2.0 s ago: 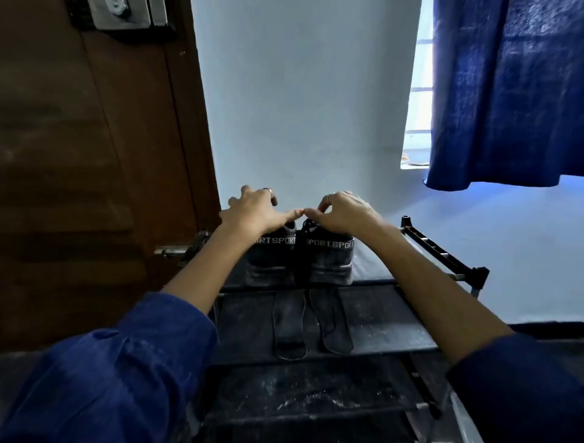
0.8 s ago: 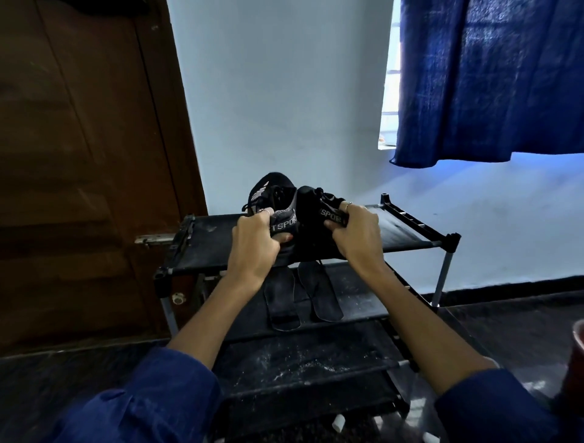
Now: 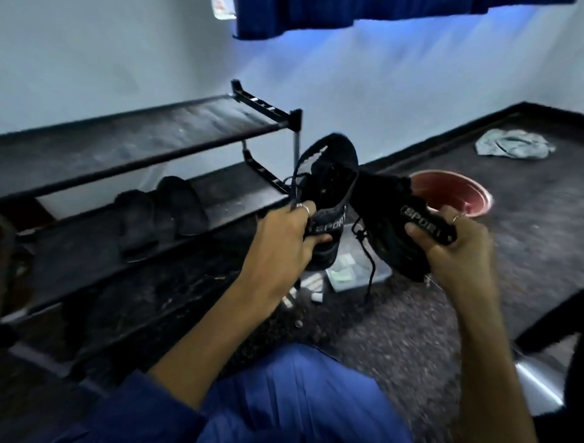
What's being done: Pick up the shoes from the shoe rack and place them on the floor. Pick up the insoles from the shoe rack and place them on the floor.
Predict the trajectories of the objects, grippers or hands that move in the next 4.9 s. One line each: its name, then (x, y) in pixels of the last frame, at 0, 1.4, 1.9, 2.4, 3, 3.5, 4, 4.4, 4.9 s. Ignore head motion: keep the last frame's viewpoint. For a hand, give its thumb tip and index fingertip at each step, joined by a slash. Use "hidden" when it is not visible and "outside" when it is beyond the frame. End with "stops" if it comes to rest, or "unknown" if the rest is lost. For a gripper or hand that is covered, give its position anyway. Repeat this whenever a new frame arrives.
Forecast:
black sport shoe: (325, 194) (382, 307) (377, 319) stops
black sport shoe: (400, 224) (434, 324) stops
black insole: (137, 225) (137, 225) (137, 225) (137, 225) (128, 214) (136, 212) (152, 261) (217, 276) (255, 370)
black insole: (182, 206) (182, 206) (182, 206) (182, 206) (173, 199) (178, 196) (231, 222) (269, 259) (292, 351)
left hand: (328, 235)/(314, 229) (362, 323)/(365, 325) (316, 289)/(315, 272) (169, 237)/(172, 231) (159, 240)/(114, 233) (142, 232)/(138, 214) (163, 292)/(151, 261) (217, 312)/(219, 285) (261, 396)/(261, 374)
right hand: (406, 226)/(417, 227) (419, 345)/(421, 343) (359, 296)/(366, 286) (213, 241)/(219, 232) (178, 230)/(200, 208) (194, 207)/(189, 189) (261, 250)/(246, 223) (285, 277)/(271, 255) (307, 375)/(297, 351)

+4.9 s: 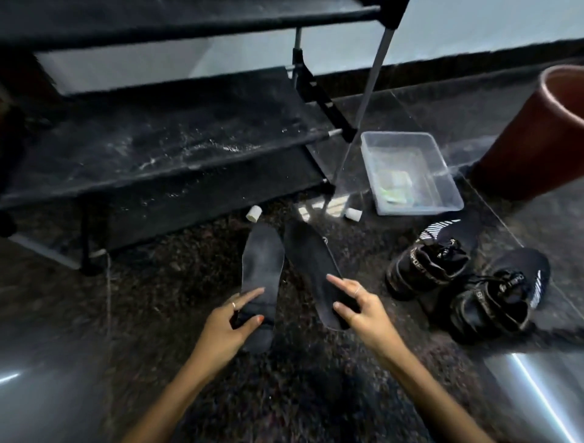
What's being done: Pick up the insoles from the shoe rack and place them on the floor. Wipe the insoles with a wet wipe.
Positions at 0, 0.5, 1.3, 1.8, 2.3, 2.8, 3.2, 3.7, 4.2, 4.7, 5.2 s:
white wet wipe: (394, 195) (394, 195) (394, 195) (390, 196) (396, 188) (396, 187) (272, 243) (254, 266) (251, 244) (252, 282) (242, 281)
left hand: (263, 315)/(268, 289) (267, 323)/(254, 293) (273, 321)/(249, 278) (273, 320)/(250, 278) (274, 319)/(251, 277) (275, 319)/(251, 275) (273, 319)/(250, 277) (264, 330)/(246, 293) stops
right hand: (332, 306)/(325, 274) (322, 312)/(318, 292) (414, 192)/(408, 188) (393, 193)/(385, 185) (401, 188)/(406, 182) (392, 182)/(404, 181) (282, 245)/(276, 241) (254, 278)/(257, 273) (266, 253)/(254, 244) (268, 288)/(247, 278) (258, 286)/(236, 279)

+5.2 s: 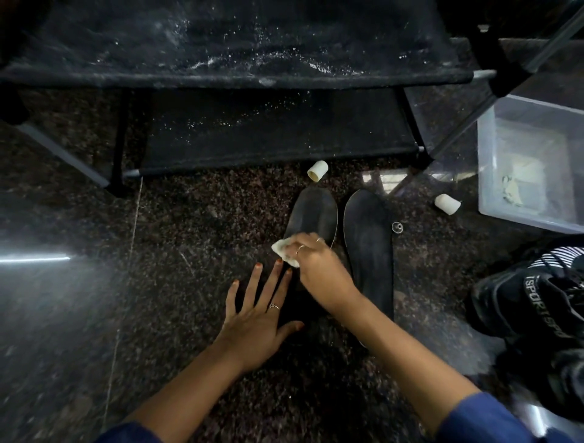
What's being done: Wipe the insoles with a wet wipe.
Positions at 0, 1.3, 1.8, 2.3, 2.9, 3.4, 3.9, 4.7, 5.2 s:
white wet wipe: (286, 250) (325, 214) (310, 248) (301, 279) (310, 277) (307, 278) (298, 262) (314, 247) (317, 253)
left hand: (301, 323)/(287, 268) (302, 326)/(283, 267) (302, 324)/(283, 265) (300, 322)/(282, 270) (301, 323)/(283, 264) (300, 324)/(283, 264) (302, 320)/(282, 262) stops
right hand: (303, 262)/(279, 246) (341, 218)/(330, 209) (323, 251)/(313, 246) (309, 286)/(292, 269) (312, 278)/(310, 268) (312, 286)/(308, 267) (299, 279)/(288, 263) (329, 265)/(311, 249) (330, 269)/(312, 256)

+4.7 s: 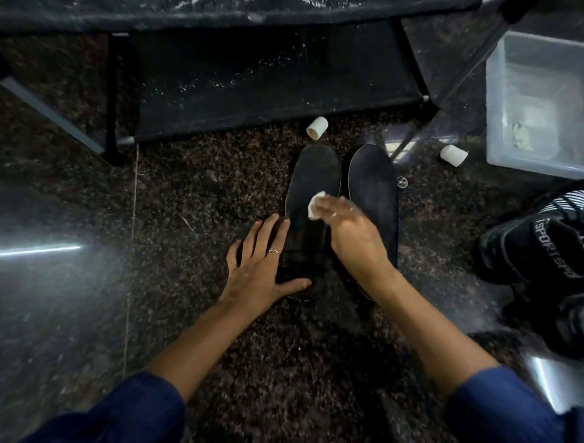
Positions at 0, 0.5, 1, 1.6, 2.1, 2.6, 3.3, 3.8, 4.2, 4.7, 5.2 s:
white wet wipe: (317, 206) (320, 210) (293, 223) (317, 197) (325, 161) (310, 152) (301, 158) (309, 180) (326, 176) (323, 208) (322, 237)
right hand: (333, 222)/(314, 208) (333, 225)/(315, 215) (300, 237)/(288, 223) (334, 217)/(314, 198) (339, 179)/(327, 158) (328, 162)/(314, 154) (321, 166)/(306, 155) (330, 191)/(312, 182) (347, 187)/(328, 176) (338, 222)/(322, 209) (337, 260)/(318, 232)

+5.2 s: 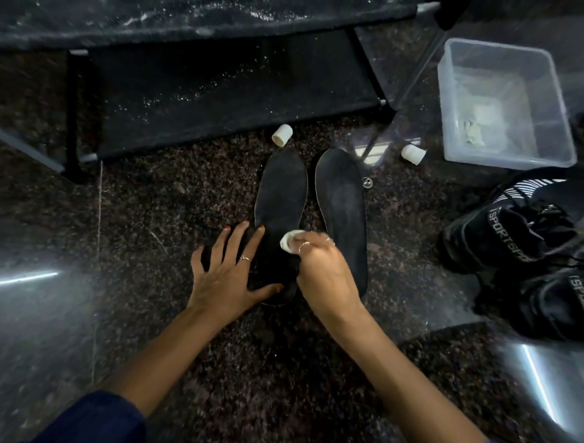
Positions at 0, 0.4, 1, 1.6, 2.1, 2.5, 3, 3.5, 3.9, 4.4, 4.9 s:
white wet wipe: (291, 241) (344, 229) (325, 173) (322, 163) (340, 168) (342, 204) (339, 229) (350, 226) (354, 199) (339, 217) (340, 209)
left hand: (282, 282)/(260, 226) (340, 304)/(331, 271) (330, 306)/(332, 286) (333, 310)/(326, 293) (334, 309)/(326, 291) (332, 307)/(323, 295) (333, 316)/(323, 321) (333, 310)/(334, 308) (336, 309)/(342, 295) (321, 307)/(329, 294) (332, 298)/(330, 295)
right hand: (308, 263)/(287, 237) (359, 252)/(342, 225) (344, 187)/(329, 171) (343, 175)/(323, 162) (350, 180)/(341, 168) (357, 222)/(342, 206) (352, 256)/(337, 231) (361, 254)/(348, 231) (368, 218)/(352, 200) (356, 242)/(340, 230) (361, 231)/(337, 209)

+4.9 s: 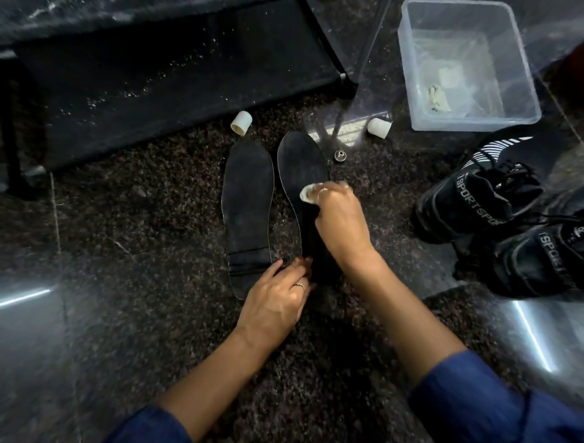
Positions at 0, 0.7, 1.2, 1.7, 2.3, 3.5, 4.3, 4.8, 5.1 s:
white wet wipe: (309, 194) (314, 177) (314, 193) (326, 202) (308, 191) (287, 133) (294, 181) (300, 198) (307, 205)
left hand: (310, 285)/(309, 281) (312, 283)/(310, 272) (312, 284)/(311, 273) (313, 283)/(313, 273) (314, 281)/(312, 269) (315, 279)/(308, 261) (312, 276)/(308, 272) (311, 279)/(307, 273) (310, 283)/(307, 283)
right hand: (333, 213)/(308, 194) (337, 194)/(316, 175) (320, 182)/(310, 188) (327, 202)/(337, 188) (322, 204)/(307, 198) (307, 140)/(291, 135) (317, 196)/(294, 177) (321, 207)/(303, 206) (331, 226)/(312, 213)

